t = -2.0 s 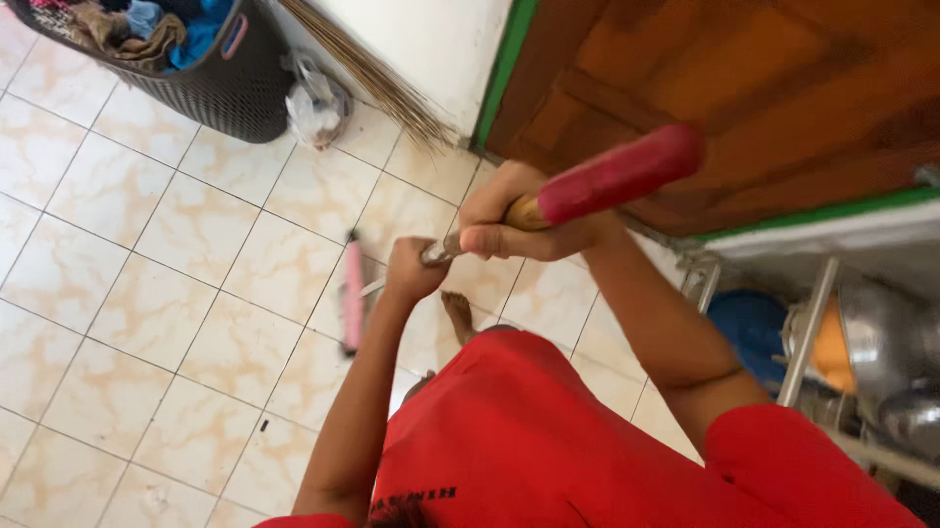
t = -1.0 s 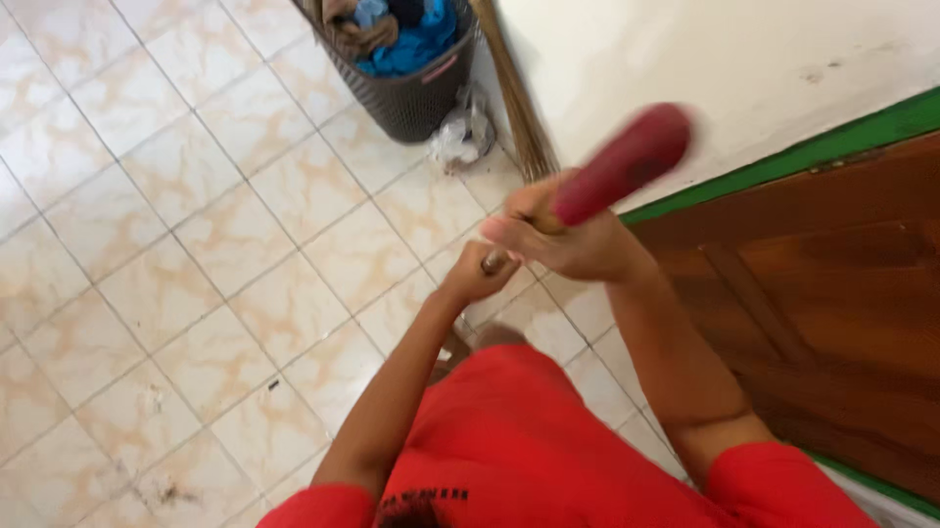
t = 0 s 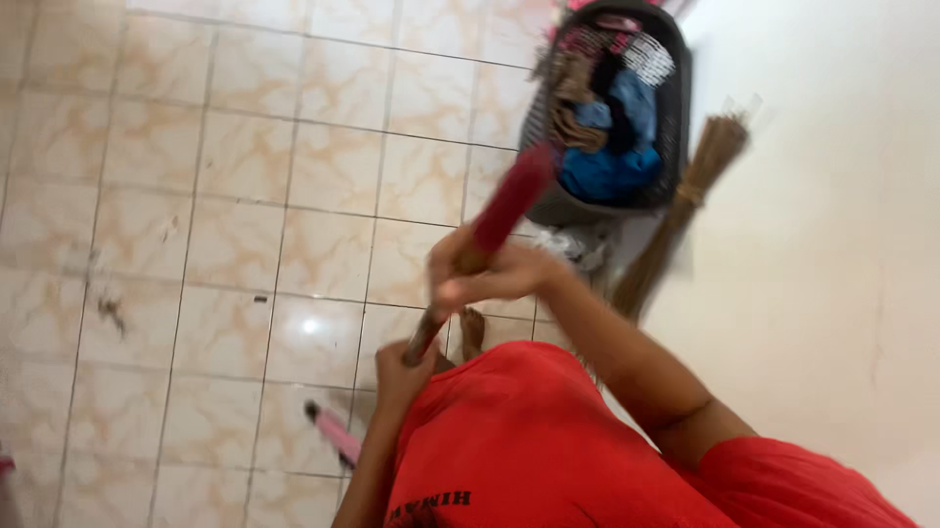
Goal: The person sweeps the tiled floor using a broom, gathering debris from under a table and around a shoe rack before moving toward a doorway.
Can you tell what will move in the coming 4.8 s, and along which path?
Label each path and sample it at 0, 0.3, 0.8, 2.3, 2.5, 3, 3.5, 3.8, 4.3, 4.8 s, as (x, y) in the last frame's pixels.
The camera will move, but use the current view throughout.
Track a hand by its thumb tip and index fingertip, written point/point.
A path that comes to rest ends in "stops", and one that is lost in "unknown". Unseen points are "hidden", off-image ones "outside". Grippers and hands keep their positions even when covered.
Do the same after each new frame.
pink broom with red grip: (430, 323) (384, 385) (290, 412) outside (181, 498) outside (74, 507) outside (69, 495) outside
left hand: (437, 342)/(422, 362) (371, 369)/(365, 377) (335, 353)/(326, 369) (298, 468)/(298, 481) (248, 418)/(242, 423) (228, 481)/(227, 482) (182, 409)/(177, 412) (170, 485)/(178, 497) (180, 410)/(173, 421) (120, 492)/(122, 501)
right hand: (443, 310)/(453, 316) (340, 446)/(360, 428) outside/(295, 502) outside outside outside outside outside outside outside

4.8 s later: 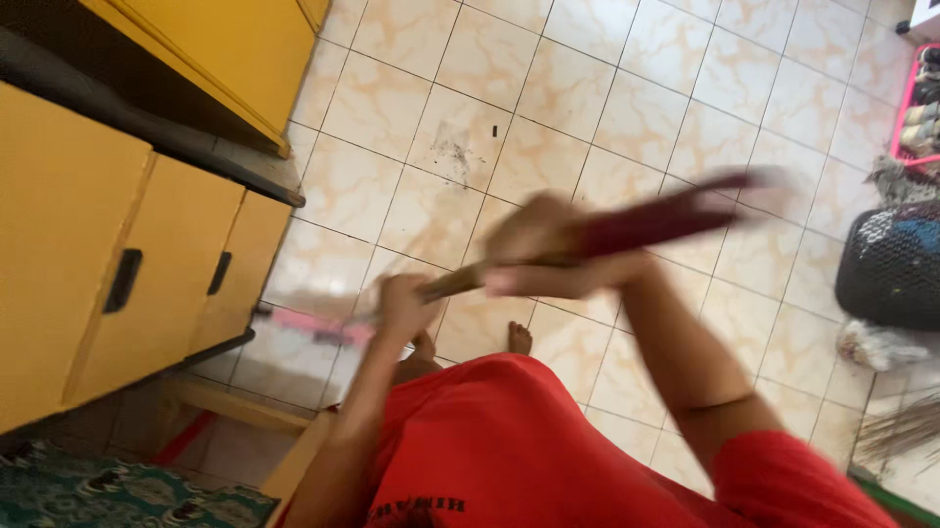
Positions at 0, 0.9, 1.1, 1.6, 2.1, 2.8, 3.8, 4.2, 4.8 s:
pink broom with red grip: (455, 282) (436, 291) (402, 324) (455, 267) (402, 288) outside outside (558, 397) (635, 464)
left hand: (437, 296)/(428, 303) (441, 279)/(417, 294) (427, 320)/(409, 331) (462, 252)/(443, 260) (404, 283)/(397, 280) (452, 508)/(455, 470) outside/(497, 513) (511, 375)/(518, 360) (576, 445)/(572, 434)
right hand: (491, 294)/(534, 288) (443, 355)/(493, 330) (416, 354)/(460, 331) (473, 357)/(509, 338) (401, 360)/(430, 355) outside outside (613, 461)/(597, 464) (727, 509)/outside

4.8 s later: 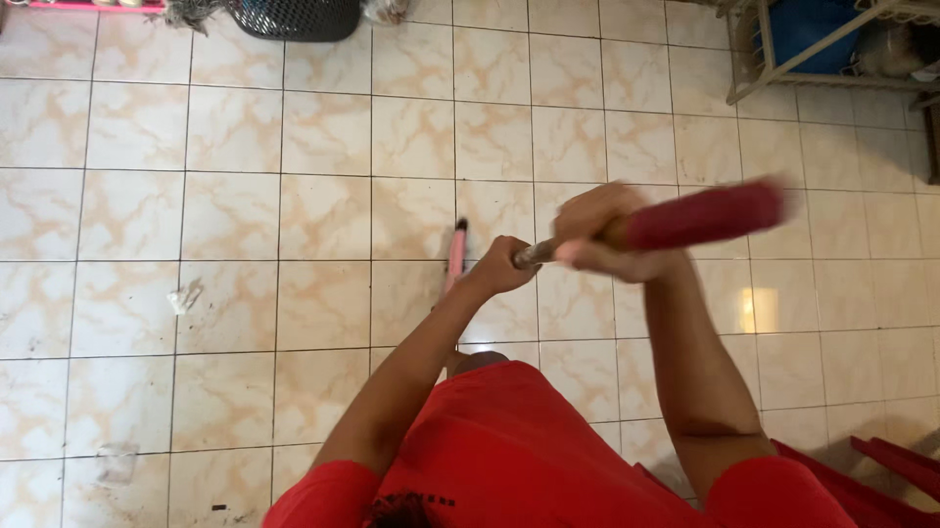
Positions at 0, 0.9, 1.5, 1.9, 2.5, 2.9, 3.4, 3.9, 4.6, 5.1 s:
pink broom with red grip: (536, 254) (560, 133) (361, 170) outside (341, 79) outside (308, 4) outside outside (74, 73)
left hand: (537, 266)/(525, 268) (545, 184)/(516, 187) (366, 205)/(351, 207) (478, 72)/(464, 74) (352, 139)/(340, 145) outside (323, 67)/(315, 79) outside outside (145, 131)/(140, 148)
right hand: (562, 254)/(603, 261) (589, 83)/(624, 98) (415, 143)/(424, 129) outside outside outside outside outside outside outside

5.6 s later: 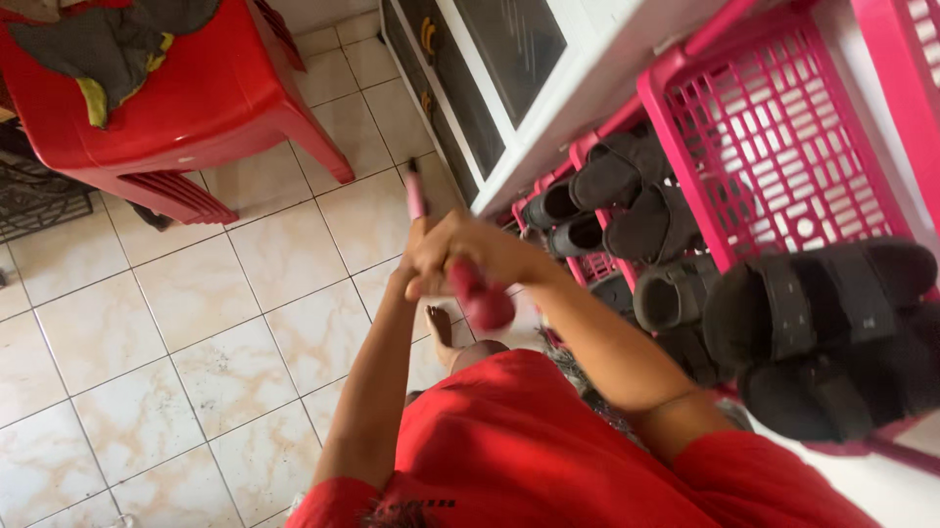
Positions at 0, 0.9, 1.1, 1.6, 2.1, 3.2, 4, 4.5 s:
pink broom with red grip: (441, 257) (414, 176) (367, 124) (398, 142) (383, 253) (356, 288) (315, 250) (316, 248)
left hand: (457, 260)/(445, 261) (440, 200)/(432, 196) (378, 110)/(365, 113) (421, 157)/(409, 154) (394, 272)/(390, 262) (367, 297)/(357, 298) (309, 239)/(298, 242) (344, 242)/(318, 241)
right hand: (420, 298)/(449, 275) (382, 172)/(426, 175) (357, 183)/(392, 163) (391, 163)/(419, 137) (414, 254)/(440, 235) (370, 307)/(397, 294) (309, 296)/(321, 290) (294, 272)/(315, 274)

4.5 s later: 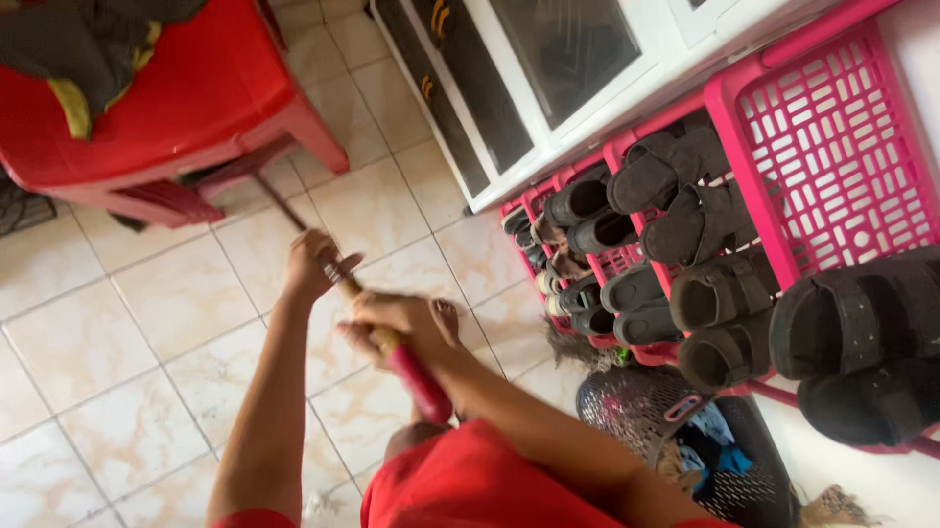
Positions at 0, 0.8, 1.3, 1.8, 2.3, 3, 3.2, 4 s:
pink broom with red grip: (344, 282) (557, 325) (465, 322) (552, 305) (414, 406) outside outside outside
left hand: (360, 261)/(332, 262) (534, 321)/(523, 310) (453, 317)/(451, 299) (531, 312)/(524, 300) (418, 368)/(407, 363) (491, 501)/(490, 509) (442, 501)/(444, 497) outside
right hand: (342, 330)/(366, 330) (699, 409)/(706, 399) (547, 401)/(544, 398) (653, 364)/(667, 353) outside/(499, 478) outside outside outside

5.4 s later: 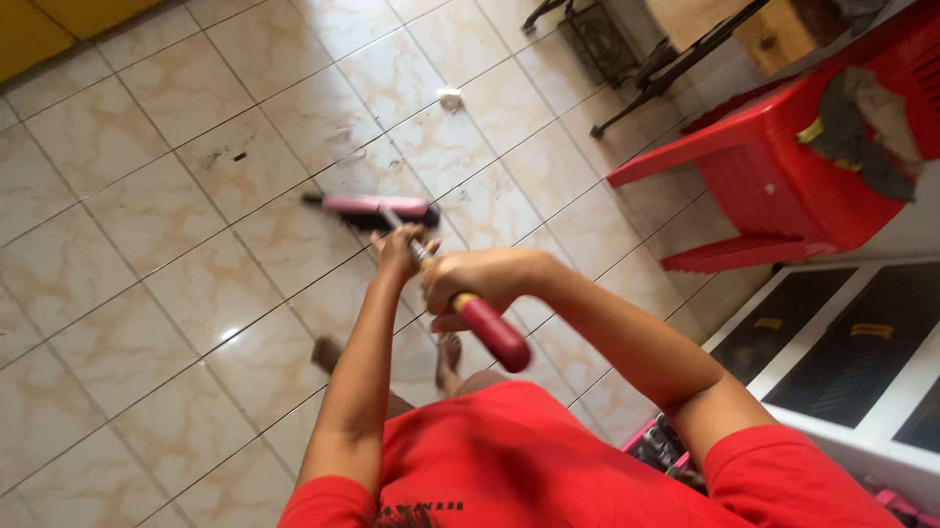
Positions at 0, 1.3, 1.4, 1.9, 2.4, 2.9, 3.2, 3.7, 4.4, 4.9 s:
pink broom with red grip: (420, 255) (349, 252) (291, 263) (337, 202) (256, 217) (312, 120) (296, 102) (279, 53) outside outside
left hand: (438, 248)/(423, 252) (346, 274)/(341, 272) (302, 290)/(287, 291) (357, 217)/(353, 207) (282, 255)/(287, 250) (349, 147)/(338, 148) (320, 149)/(298, 152) (287, 120)/(277, 115) (333, 29)/(319, 25) (356, 74)/(356, 73)
right hand: (439, 341)/(465, 323) (377, 249)/(410, 233) (296, 243)/(312, 243) (311, 228)/(339, 216) (231, 187)/(272, 192) (259, 149)/(288, 152) (284, 67)/(324, 78) outside outside outside

